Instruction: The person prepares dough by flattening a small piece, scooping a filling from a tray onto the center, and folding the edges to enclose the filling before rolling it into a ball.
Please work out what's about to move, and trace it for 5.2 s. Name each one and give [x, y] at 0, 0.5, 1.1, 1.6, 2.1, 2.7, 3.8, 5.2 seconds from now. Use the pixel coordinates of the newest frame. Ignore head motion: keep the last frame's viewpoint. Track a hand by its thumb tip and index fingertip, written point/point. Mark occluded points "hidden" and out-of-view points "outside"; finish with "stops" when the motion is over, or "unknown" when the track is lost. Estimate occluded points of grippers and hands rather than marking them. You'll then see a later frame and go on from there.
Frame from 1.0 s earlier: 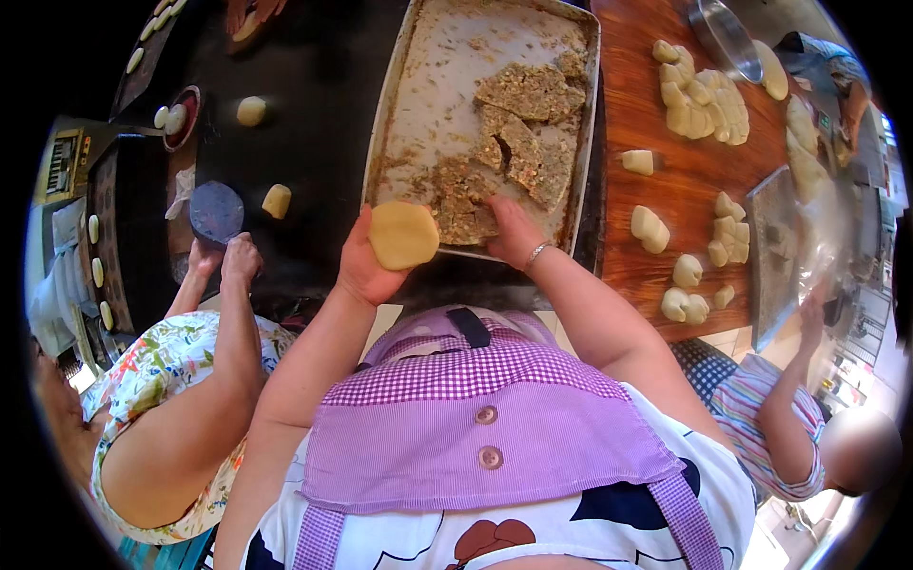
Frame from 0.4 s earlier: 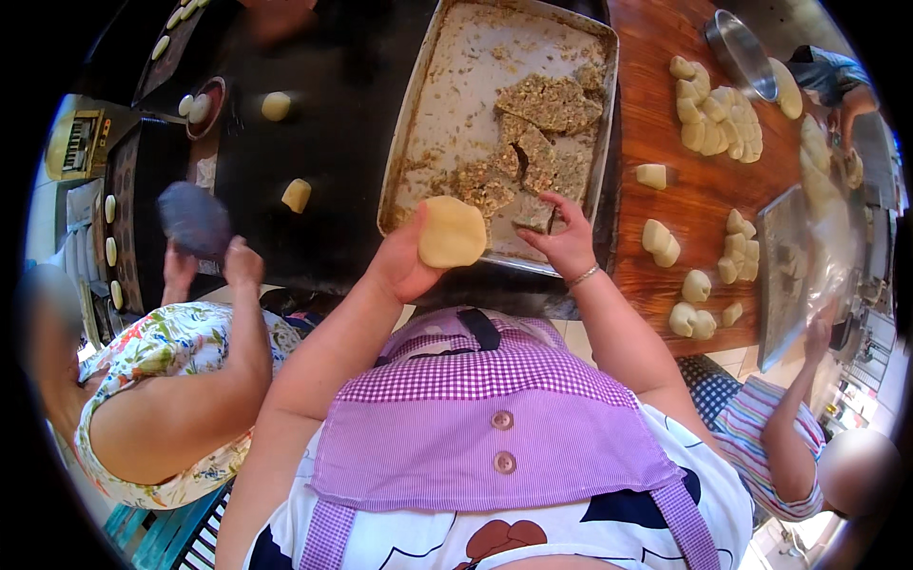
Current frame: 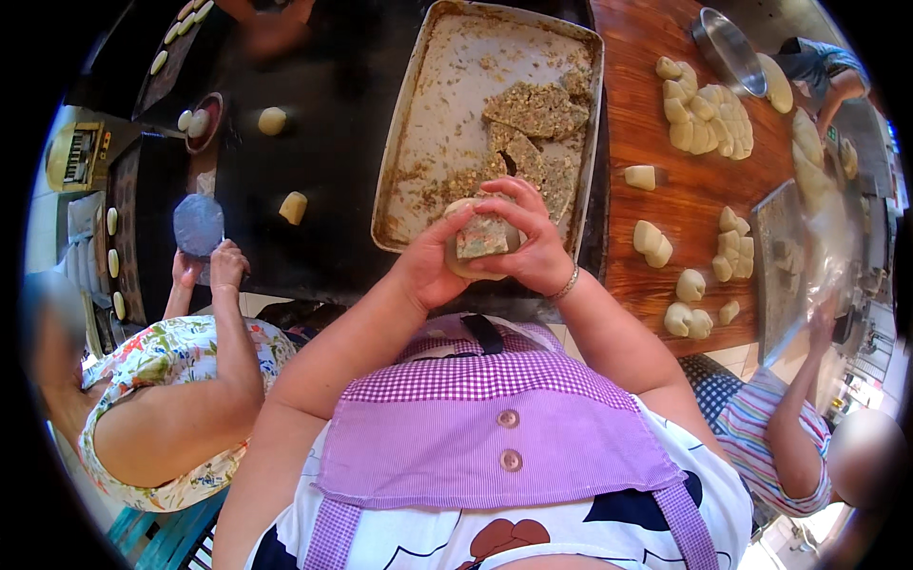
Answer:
pale yellow dough wrapper: [476, 242] [463, 227] [465, 194] [481, 198] [493, 191] [502, 187] [499, 163] [511, 226]
chunk of brown nut filling: [485, 237] [472, 234] [473, 203] hidden hidden hidden hidden hidden
left hand: [462, 205]/[495, 204] [465, 214]/[477, 202] [448, 190]/[463, 171] [478, 194]/[474, 174] [485, 192]/[491, 170] [501, 191]/[498, 166] [486, 157]/[495, 141] [499, 205]/[515, 178]
right hand: [477, 264]/[482, 201] [500, 202]/[462, 203] [498, 186]/[479, 173] [501, 192]/[480, 181] [503, 191]/[496, 173] [509, 183]/[505, 161] [501, 168]/[509, 145] [514, 211]/[509, 196]

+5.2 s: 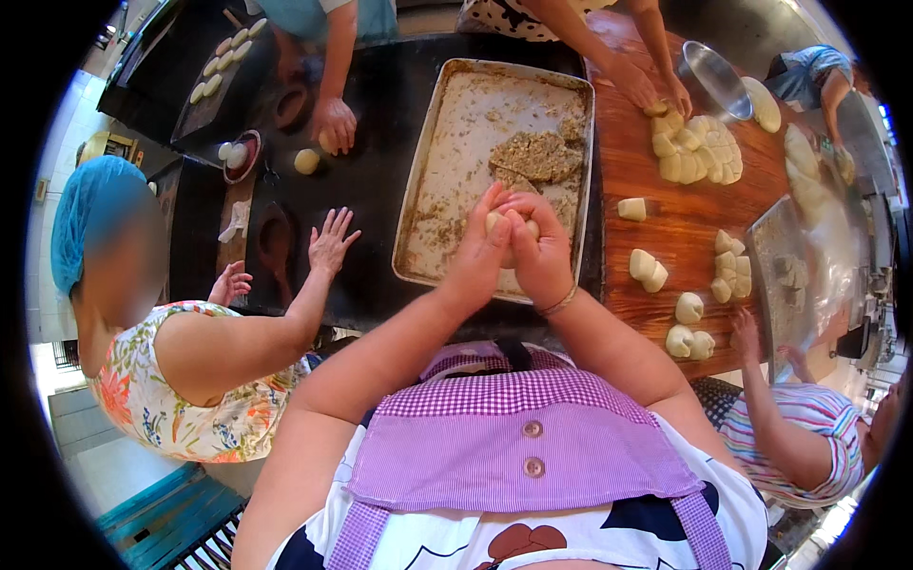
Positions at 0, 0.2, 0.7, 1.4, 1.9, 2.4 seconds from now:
pale yellow dough wrapper: [509, 232] [508, 244] [524, 264] [519, 264] [509, 242] [498, 229]
left hand: [497, 212]/[512, 196] [490, 212]/[510, 197] [527, 246]/[529, 228] [535, 274]/[526, 207] [518, 241]/[521, 214] [525, 234]/[508, 189]
right hand: [510, 217]/[507, 208] [523, 211]/[509, 202] [539, 213]/[518, 205] [541, 210]/[493, 226] [547, 186]/[492, 189] [538, 184]/[479, 196]

